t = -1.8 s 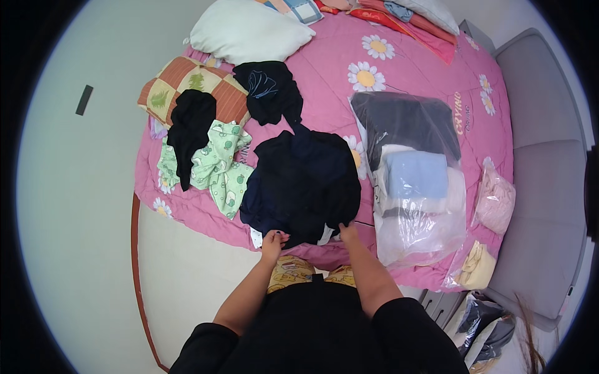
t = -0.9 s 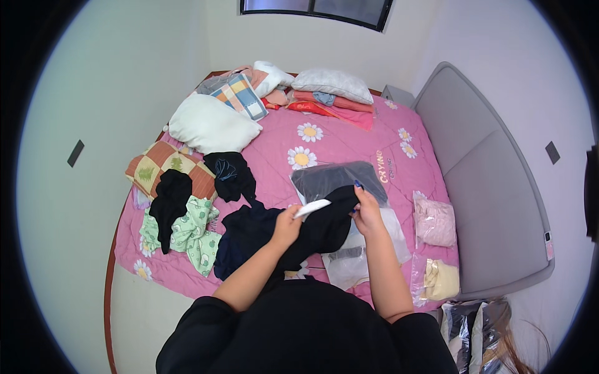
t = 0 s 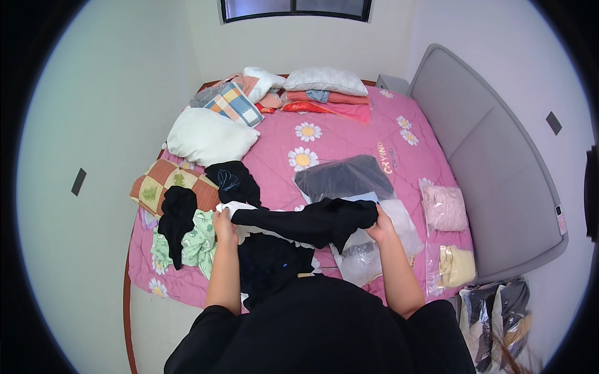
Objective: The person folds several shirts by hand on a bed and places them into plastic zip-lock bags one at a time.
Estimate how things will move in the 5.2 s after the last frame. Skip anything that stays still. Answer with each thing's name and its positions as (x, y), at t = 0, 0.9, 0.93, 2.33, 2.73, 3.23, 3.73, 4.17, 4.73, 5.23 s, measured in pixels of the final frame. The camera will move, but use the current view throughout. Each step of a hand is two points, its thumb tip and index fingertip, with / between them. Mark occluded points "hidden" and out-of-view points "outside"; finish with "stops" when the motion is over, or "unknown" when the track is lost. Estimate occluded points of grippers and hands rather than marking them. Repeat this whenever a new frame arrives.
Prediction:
black top with white hem: (314, 223) (309, 220) (308, 219) (298, 227) (296, 227) (295, 235) (290, 241) (288, 207) (280, 230) (276, 232)
left hand: (228, 209)/(226, 206) (268, 208)/(271, 207) (268, 206)/(271, 206) (257, 200)/(256, 202) (257, 206)/(254, 202) (247, 226)/(253, 227) (248, 227)/(251, 226) (229, 183)/(230, 178) (229, 207)/(229, 202) (225, 209)/(226, 203)
right hand: (376, 204)/(365, 204) (343, 204)/(344, 198) (342, 204)/(343, 199) (342, 206)/(350, 202) (346, 206)/(344, 201) (343, 214)/(343, 204) (335, 225)/(341, 219) (347, 189)/(344, 181) (322, 230)/(320, 217) (318, 243)/(312, 230)

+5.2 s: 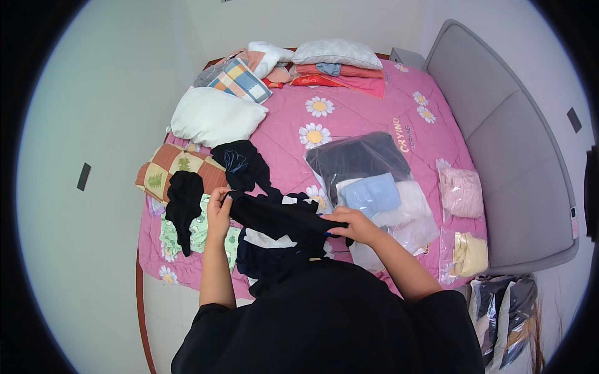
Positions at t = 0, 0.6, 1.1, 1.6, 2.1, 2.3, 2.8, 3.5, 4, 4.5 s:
black top with white hem: (285, 222) (297, 203) (284, 164) (284, 199) (299, 209) (297, 222) (298, 234) (301, 241) (306, 242) (309, 237)
left hand: (230, 197)/(231, 191) (236, 175)/(236, 170) (204, 119)/(197, 121) (240, 179)/(240, 180) (267, 190)/(265, 193) (290, 191)/(286, 194) (296, 201)/(296, 200) (304, 209)/(301, 203) (307, 218)/(309, 206) (306, 220)/(299, 208)
right hand: (331, 233)/(324, 219) (354, 170)/(356, 174) (363, 128)/(368, 121) (360, 157)/(365, 156) (347, 162)/(348, 168) (307, 187)/(312, 191) (302, 203)/(303, 205) (307, 199)/(304, 204) (307, 198)/(309, 202) (312, 188)/(312, 193)

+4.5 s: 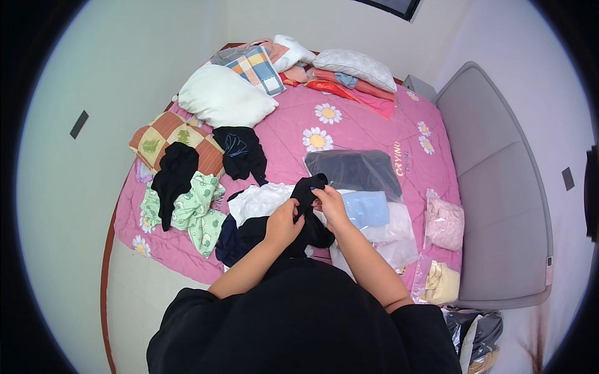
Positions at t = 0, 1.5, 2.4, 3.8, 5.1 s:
black top with white hem: (301, 236) (271, 222) (226, 236) (247, 221) (291, 236)
left hand: (301, 218)/(297, 205) (258, 199)/(257, 191) (221, 224)/(219, 218) (203, 191)/(203, 188) (285, 297)/(287, 289)
right hand: (315, 188)/(313, 194) (296, 171)/(301, 176) (244, 196)/(242, 194) (302, 173)/(301, 172) (357, 238)/(357, 232)

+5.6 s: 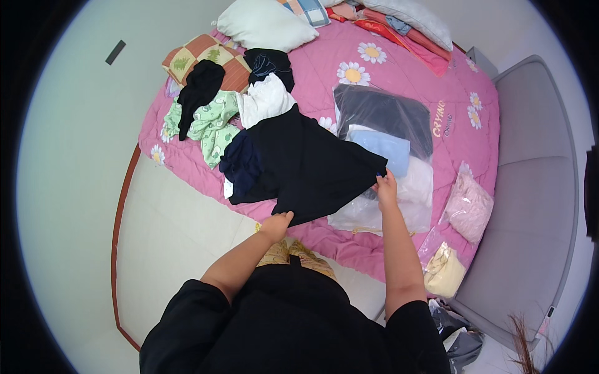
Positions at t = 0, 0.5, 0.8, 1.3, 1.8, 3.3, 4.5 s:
black top with white hem: (309, 159) (294, 129) (285, 153) (208, 4) (313, 98) (370, 162) (360, 159)
left hand: (283, 227)/(290, 216) (251, 178)/(256, 167) (255, 191)/(259, 185) (147, 50)/(154, 37) (298, 159)/(315, 136) (372, 235)/(371, 224) (342, 208)/(339, 205)
right hand: (378, 175)/(380, 166) (378, 135)/(377, 135) (356, 184)/(357, 183) outside (421, 105)/(421, 98) (414, 200)/(418, 202) (387, 211)/(387, 211)

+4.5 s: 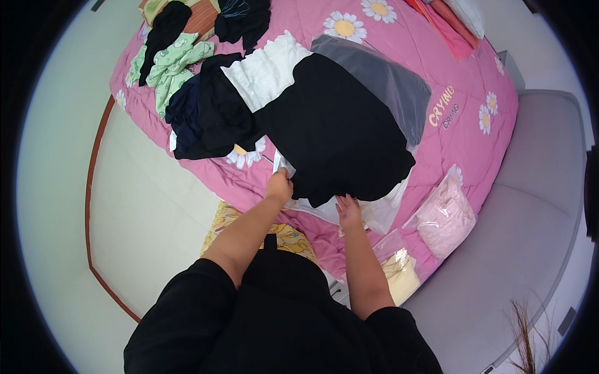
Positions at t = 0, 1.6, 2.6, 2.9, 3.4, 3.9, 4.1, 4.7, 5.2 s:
black top with white hem: (328, 126) (329, 116) (329, 127) (328, 129) (329, 130) (328, 133) (331, 133) (332, 112) (403, 60)
left hand: (289, 181)/(287, 176) (297, 189)/(294, 186) (297, 197)/(303, 190) (299, 187)/(303, 188) (291, 186)/(295, 186) (280, 185)/(284, 185) (279, 182)/(283, 182) (301, 115)/(306, 114) (356, 17)/(367, 19)
right hand: (347, 195)/(347, 194) (369, 174)/(352, 153) (316, 202)/(318, 194) (318, 205)/(321, 195) (358, 189)/(355, 189) (344, 194)/(347, 195) (346, 191)/(350, 192) (385, 156)/(387, 153) (483, 85)/(478, 75)

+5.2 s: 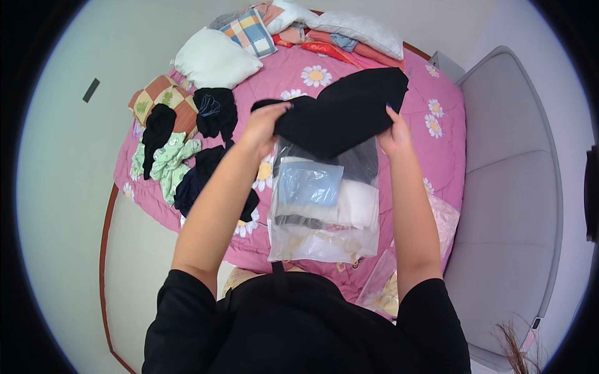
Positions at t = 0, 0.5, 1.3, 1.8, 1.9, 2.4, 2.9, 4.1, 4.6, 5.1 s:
black top with white hem: (335, 117) (320, 172) (320, 178) (319, 182) (322, 181) (325, 174) (323, 171) (317, 175) (328, 176) (325, 164)
left hand: (282, 110)/(290, 108) (303, 219)/(302, 209) (294, 220)/(295, 223) (290, 232)/(289, 231) (288, 231)/(288, 229) (262, 227)/(264, 226) (250, 214)/(253, 213) (268, 180)/(270, 183) (270, 173)/(270, 174) (280, 164)/(282, 163)
right hand: (386, 107)/(382, 102) (367, 203)/(365, 198) (342, 231)/(342, 228) (339, 242)/(340, 242) (341, 244)/(343, 243) (337, 245)/(342, 246) (340, 240)/(342, 242) (368, 183)/(371, 183) (391, 197)/(399, 200) (316, 196)/(319, 182)

